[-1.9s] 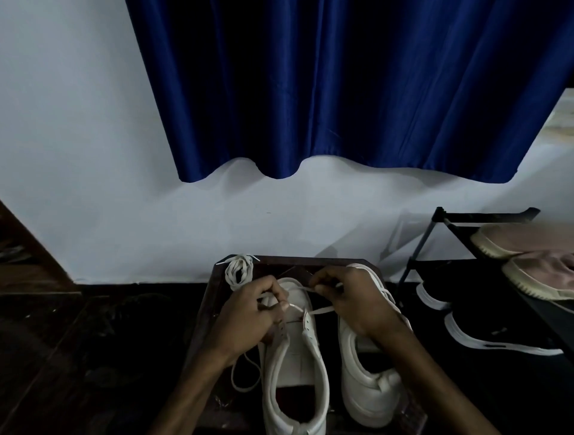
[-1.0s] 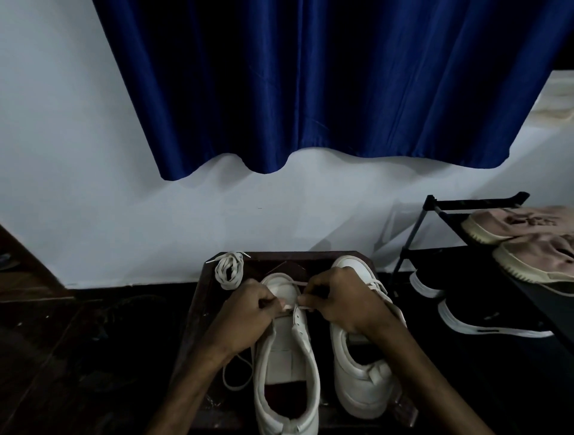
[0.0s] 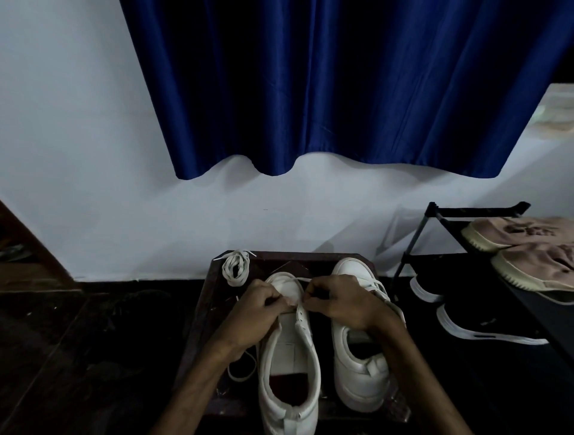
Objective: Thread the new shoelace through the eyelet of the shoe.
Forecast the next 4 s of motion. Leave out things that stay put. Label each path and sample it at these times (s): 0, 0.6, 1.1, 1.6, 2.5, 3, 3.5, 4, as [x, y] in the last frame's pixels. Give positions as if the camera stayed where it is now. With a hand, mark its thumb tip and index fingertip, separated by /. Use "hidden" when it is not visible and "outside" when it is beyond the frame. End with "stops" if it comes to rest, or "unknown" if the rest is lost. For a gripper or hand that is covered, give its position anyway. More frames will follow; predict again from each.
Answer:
white sneaker: [289, 353] [288, 355] [282, 361] [281, 367] [300, 366] [302, 362] stops
white shoelace: [297, 302] [279, 302] [277, 309] [267, 311] [262, 312] [269, 311] [246, 303] [276, 313]
left hand: [290, 298]/[286, 307] [278, 294]/[274, 297] [273, 306]/[269, 313] [258, 311]/[255, 329] [253, 313]/[262, 321] [270, 311]/[273, 309] [196, 289]/[203, 293] [274, 314]/[272, 314]
right hand: [303, 301]/[307, 302] [281, 303]/[285, 301] [282, 307]/[284, 310] [274, 309]/[279, 311] [276, 315]/[279, 317] [280, 313]/[288, 312] stops

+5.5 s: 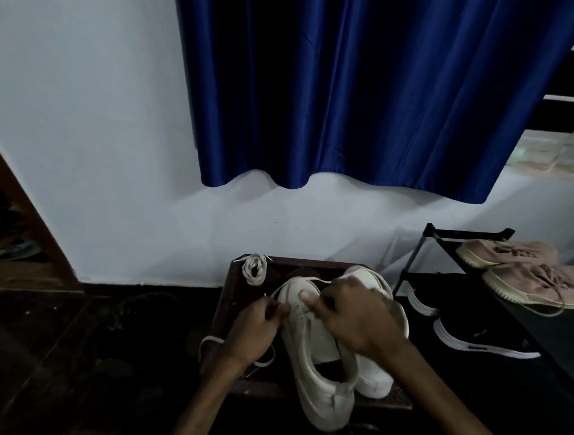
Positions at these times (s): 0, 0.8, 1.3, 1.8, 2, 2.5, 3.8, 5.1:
white sneaker: [316, 353] [305, 344] [303, 345] [302, 344] [302, 344] [307, 335] [304, 337] [304, 345]
white shoelace: [283, 305] [294, 306] [283, 306] [279, 301] [285, 307] [291, 292] [240, 249] [257, 292]
left hand: [290, 304]/[284, 314] [296, 308]/[289, 310] [273, 293]/[273, 309] [258, 291]/[260, 306] [281, 306]/[287, 323] [278, 280]/[278, 300] [235, 134]/[241, 149] [224, 239]/[229, 252]
right hand: [303, 291]/[328, 316] [305, 323]/[315, 330] [306, 322]/[317, 331] [305, 322]/[316, 330] [304, 318]/[314, 329] [323, 295]/[329, 293] [297, 298]/[297, 284] [315, 264]/[324, 258]

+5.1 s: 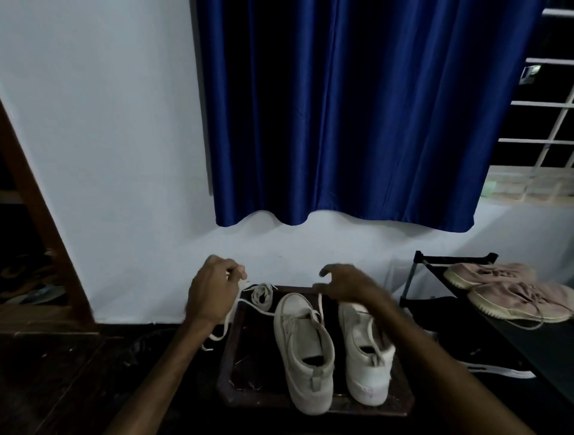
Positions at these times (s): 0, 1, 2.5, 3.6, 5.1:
white shoelace: [265, 311] [269, 327] [308, 314] [286, 152] [316, 311]
left hand: [237, 266]/[242, 276] [219, 377]/[229, 391] [293, 318]/[300, 314] [300, 9]/[318, 8] [307, 312]/[302, 316]
right hand: [313, 285]/[321, 281] [319, 285]/[310, 275] [310, 324]/[297, 309] [351, 20]/[336, 25] [335, 302]/[338, 299]

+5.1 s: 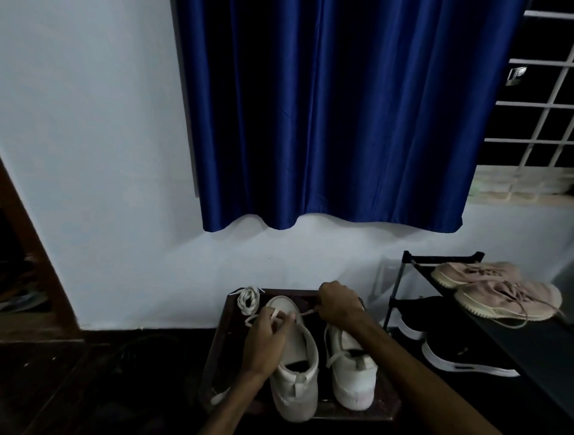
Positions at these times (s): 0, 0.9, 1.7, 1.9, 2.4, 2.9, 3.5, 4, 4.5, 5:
white shoelace: [300, 314] [284, 96] [302, 316] [276, 316] [300, 312] [258, 193] [266, 95] [274, 101] [276, 111] [300, 319]
left hand: [291, 315]/[286, 320] outside [288, 295]/[275, 304] [285, 330]/[278, 322] [282, 308]/[282, 317] [253, 80]/[267, 77] outside outside outside [230, 199]/[235, 205]
right hand: [320, 305]/[324, 301] outside [304, 304]/[305, 305] [303, 314]/[306, 315] [318, 300]/[322, 296] [302, 64]/[297, 68] outside outside outside [339, 212]/[338, 220]

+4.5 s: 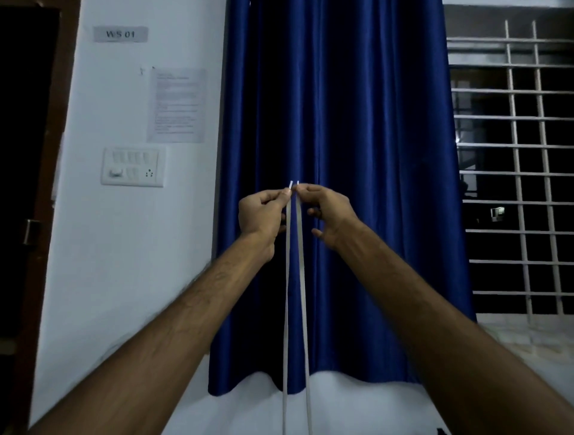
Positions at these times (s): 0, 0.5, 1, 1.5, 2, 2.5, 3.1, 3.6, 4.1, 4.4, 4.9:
white shoelace: [287, 309] outside outside outside outside outside outside outside outside outside outside
left hand: [288, 191]/[291, 193] [244, 380]/[248, 388] outside outside outside outside outside outside outside outside outside
right hand: [297, 196]/[292, 192] [349, 392]/[349, 400] [396, 368]/[394, 375] outside outside outside outside outside outside outside outside

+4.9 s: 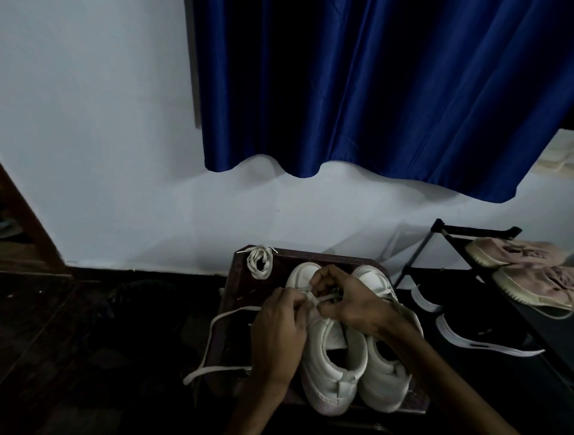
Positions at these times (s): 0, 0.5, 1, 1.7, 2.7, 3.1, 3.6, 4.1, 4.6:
white shoelace: [312, 300] [276, 308] [273, 301] [268, 309] [252, 303] [299, 227] [286, 264] [278, 267] [331, 278]
left hand: [312, 302]/[307, 303] [254, 313]/[250, 308] [245, 298]/[253, 306] [313, 306]/[302, 305] [307, 355]/[299, 367] [308, 350]/[302, 360] [226, 199]/[275, 213] [222, 160]/[237, 168] [317, 283]/[332, 283]
right hand: [319, 313]/[312, 286] [319, 313]/[311, 287] [319, 313]/[311, 287] [320, 314]/[313, 278] [275, 290]/[282, 295] [277, 117]/[269, 138] [268, 196]/[260, 218] [297, 258]/[295, 266] [338, 295]/[344, 304]

